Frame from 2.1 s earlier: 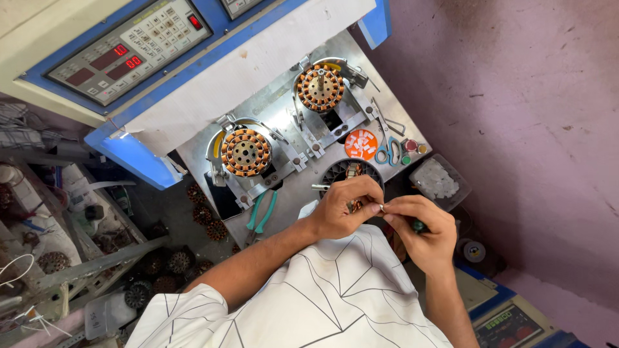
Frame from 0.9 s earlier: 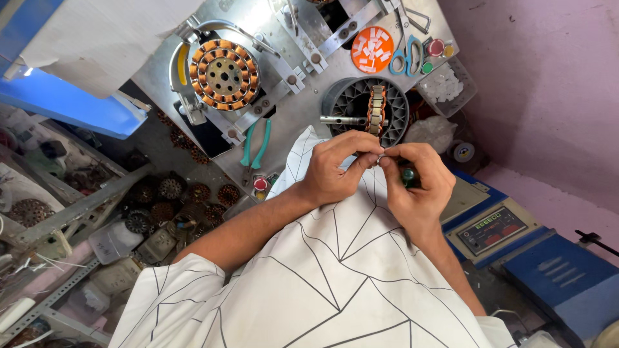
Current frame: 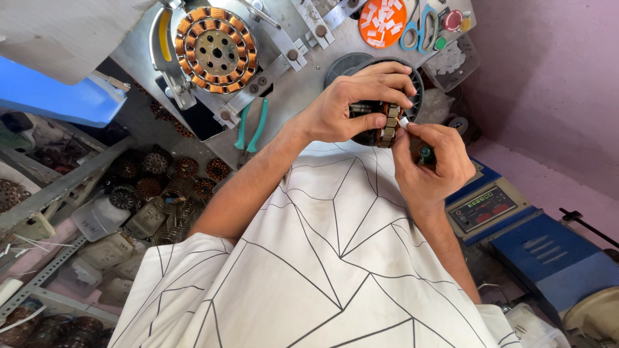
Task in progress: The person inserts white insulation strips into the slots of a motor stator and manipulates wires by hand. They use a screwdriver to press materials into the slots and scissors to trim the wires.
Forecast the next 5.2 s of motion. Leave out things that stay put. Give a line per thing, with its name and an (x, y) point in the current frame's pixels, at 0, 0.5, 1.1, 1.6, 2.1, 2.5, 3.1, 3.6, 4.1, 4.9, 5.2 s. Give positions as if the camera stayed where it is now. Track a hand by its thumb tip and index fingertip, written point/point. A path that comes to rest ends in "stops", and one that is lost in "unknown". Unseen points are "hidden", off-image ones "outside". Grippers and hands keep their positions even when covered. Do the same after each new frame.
copper-wound motor stator with shaft: (391, 116) (393, 115) (390, 120) (386, 115) (385, 115) (394, 119) (410, 112) stops
green-handled screwdriver: (425, 154) (414, 147) (436, 114) (436, 114) (433, 109) (437, 122) (472, 157) (444, 164) (431, 169) (489, 119) (475, 100)
left hand: (387, 128)/(404, 106) (389, 127)/(408, 106) (389, 119)/(409, 102) (379, 153)/(410, 103) (380, 154)/(408, 98) (394, 161)/(431, 71) (405, 124)/(435, 83) (405, 120)/(429, 98) (402, 122)/(423, 102) (405, 115)/(425, 100) (405, 116)/(424, 100)
right hand: (404, 127)/(413, 128) (400, 124)/(409, 124) (405, 121)/(410, 114) (401, 120)/(407, 111) (397, 119)/(404, 111) (419, 120)/(441, 93) (446, 142)/(509, 160) (427, 147)/(468, 181) (419, 145)/(449, 177) (460, 113)/(520, 117) (446, 107)/(500, 92)

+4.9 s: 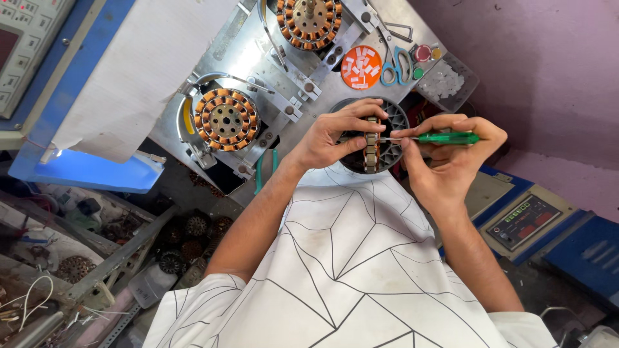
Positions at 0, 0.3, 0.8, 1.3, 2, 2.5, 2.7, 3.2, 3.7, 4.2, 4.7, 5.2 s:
copper-wound motor stator with shaft: (371, 143) (372, 143) (376, 150) (367, 140) (367, 140) (367, 140) (367, 140) (367, 140) (360, 150) (361, 153) (355, 146) (361, 148)
green-handled screwdriver: (433, 138) (416, 124) (405, 65) (385, 69) (406, 125) (431, 192) (425, 192) (401, 184) (393, 185) (385, 173) (400, 147) (402, 142)
white insulation strip: hidden hidden hidden hidden (411, 164) (392, 181) (389, 177) (370, 160) (367, 155) (363, 154) (364, 151) hidden
left hand: (368, 146)/(381, 130) (369, 147)/(380, 131) (361, 148)/(378, 129) (357, 134)/(369, 115) (406, 165)/(408, 160) (390, 186)/(391, 177) (383, 182)/(383, 172) (353, 167)/(356, 143) (354, 163)/(367, 132) (354, 154)/(366, 137) (351, 173)/(359, 135) (355, 181)/(366, 125)
right hand: (410, 136)/(456, 132) (397, 134)/(431, 115) (398, 67)/(395, 59) (373, 77)/(378, 72) (419, 165)/(424, 156) (396, 184)/(401, 175) (389, 183)/(396, 173) (374, 166)/(380, 160) (370, 158)/(376, 159) (369, 158)/(371, 158) (369, 151)/(371, 143) (366, 150)/(373, 143)

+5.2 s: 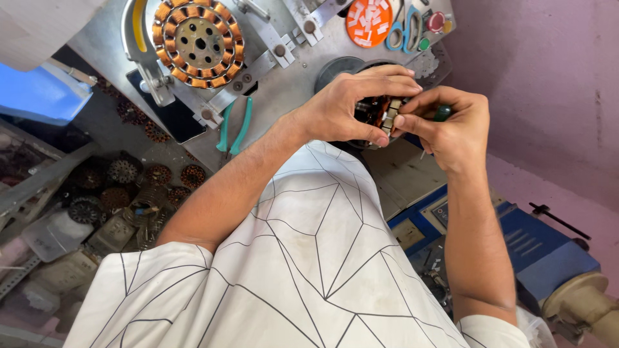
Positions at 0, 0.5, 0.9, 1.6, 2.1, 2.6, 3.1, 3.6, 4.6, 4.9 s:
copper-wound motor stator with shaft: (390, 114) (388, 116) (393, 115) (397, 113) (381, 121) (383, 121) (381, 123) (375, 122) (376, 117) (376, 117)
green-handled screwdriver: (440, 115) (462, 153) (433, 175) (421, 182) (447, 200) (424, 184) (423, 177) (463, 139) (422, 43) (415, 26)
left hand: (381, 149)/(413, 88) (384, 161)/(422, 68) (393, 156)/(424, 74) (394, 153)/(422, 81) (383, 156)/(415, 91) (382, 134)/(411, 107) (386, 137)/(406, 116) (383, 127)/(404, 112) (405, 86)/(420, 60) (395, 64)/(392, 57)
right hand: (396, 117)/(406, 110) (475, 149)/(499, 146) (414, 152)/(476, 183) (406, 156)/(453, 204) (426, 171)/(492, 217) (408, 160)/(445, 197) (410, 153)/(439, 190) (439, 125)/(495, 141) (399, 25)/(403, 21) (404, 28)/(409, 26)

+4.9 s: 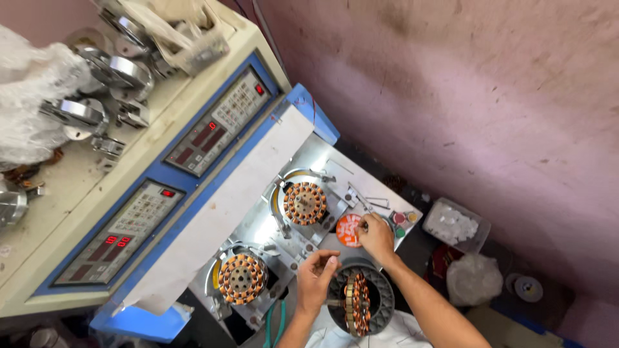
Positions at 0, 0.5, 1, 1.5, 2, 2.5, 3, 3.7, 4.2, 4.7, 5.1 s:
copper-wound motor stator with shaft: (357, 304) (357, 304) (357, 304) (357, 304) (349, 304) (351, 304) (353, 303) (353, 306) (348, 305) (343, 306) (342, 295)
green-handled screwdriver: (363, 224) (390, 304) outside outside (354, 345) outside (342, 337) (362, 306) (359, 307) (389, 313) (358, 341)
white insulation strip: hidden (363, 288) outside (324, 341) (331, 318) (333, 317) (329, 317) (337, 316) hidden hidden hidden
left hand: (335, 259)/(337, 254) (357, 290)/(356, 284) outside/(332, 346) (321, 342)/(316, 337) (320, 322)/(329, 300) (324, 323)/(331, 305) (325, 314)/(330, 304) (329, 346)/(331, 298) (328, 345)/(330, 298) (339, 344)/(312, 285) (333, 334)/(322, 282)
right hand: (356, 228)/(359, 225) (369, 299)/(369, 291) outside/(347, 345) (329, 341)/(330, 338) (335, 319)/(337, 319) (336, 320)/(336, 321) (331, 321)/(330, 317) (338, 313)/(340, 306) (334, 315)/(337, 309) (389, 313)/(408, 304) (344, 328)/(373, 337)

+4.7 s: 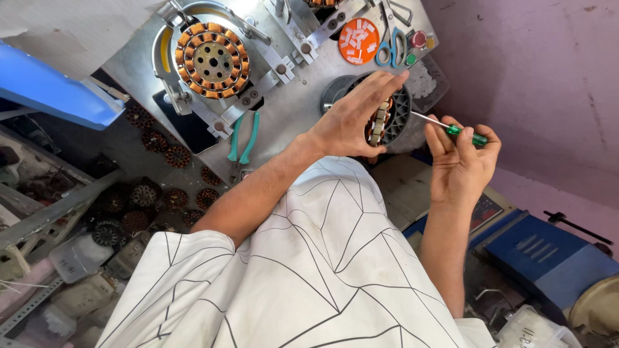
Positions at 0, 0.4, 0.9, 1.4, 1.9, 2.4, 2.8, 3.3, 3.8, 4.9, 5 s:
copper-wound motor stator with shaft: (380, 119) (384, 107) (381, 117) (382, 115) (385, 110) (372, 94) (385, 89) (389, 84) stops
green-handled screwdriver: (453, 130) (440, 146) (428, 150) (467, 111) (447, 80) (428, 40) (444, 59) (472, 91) (431, 172) (422, 154) (426, 137)
white insulation strip: hidden hidden hidden hidden hidden hidden hidden (441, 75) (403, 157) (396, 124) (401, 109)
left hand: (383, 152)/(400, 72) (386, 140)/(402, 75) (381, 117)/(398, 101) (386, 139)/(407, 88) (390, 138)/(417, 70) (388, 117)/(409, 44) (409, 112)/(423, 36) (421, 101)/(421, 77) (395, 160)/(395, 153) (388, 125)/(390, 115) (381, 113)/(392, 87)
right hand: (462, 128)/(478, 123) (419, 133)/(472, 142) (409, 137)/(446, 157) (436, 101)/(490, 97) (420, 91)/(468, 64) (418, 35)/(417, 28) (384, 46)/(390, 42) (446, 80)/(456, 76) (409, 157)/(414, 154) (401, 127)/(406, 125) (404, 113)/(409, 111)

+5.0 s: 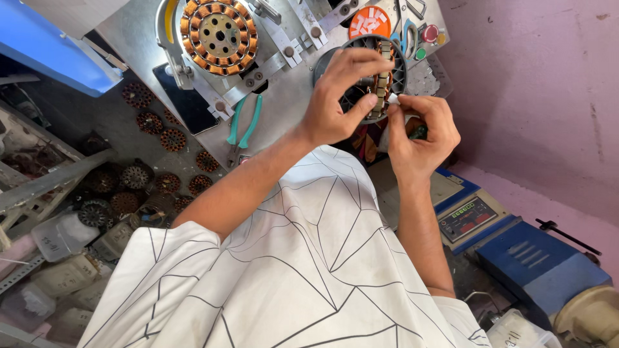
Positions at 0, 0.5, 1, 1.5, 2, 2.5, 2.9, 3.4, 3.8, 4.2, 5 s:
copper-wound motor stator with shaft: (383, 79) (382, 89) (381, 89) (382, 90) (377, 94) (388, 77) (386, 74) (390, 79) (390, 84) (383, 83) (388, 79)
green-handled screwdriver: (417, 130) (407, 122) (434, 84) (430, 79) (427, 82) (477, 87) (433, 63) (397, 70) (455, 104) (439, 122) (442, 97)
left hand: (373, 100)/(387, 73) (370, 92)/(392, 73) (375, 88)/(394, 67) (374, 104)/(395, 68) (373, 102)/(394, 68) (382, 122)/(401, 36) (382, 117)/(403, 39) (386, 117)/(402, 40) (385, 122)/(412, 51) (376, 89)/(405, 62) (391, 89)/(415, 68)
right hand: (396, 103)/(402, 101) (389, 97)/(394, 94) (390, 93)/(395, 84) (392, 90)/(397, 82) (386, 92)/(400, 81) (490, 78)/(509, 72) (404, 66)/(476, 39) (389, 75)/(414, 36) (430, 92)/(504, 96) (418, 108)/(470, 125) (423, 93)/(464, 96)

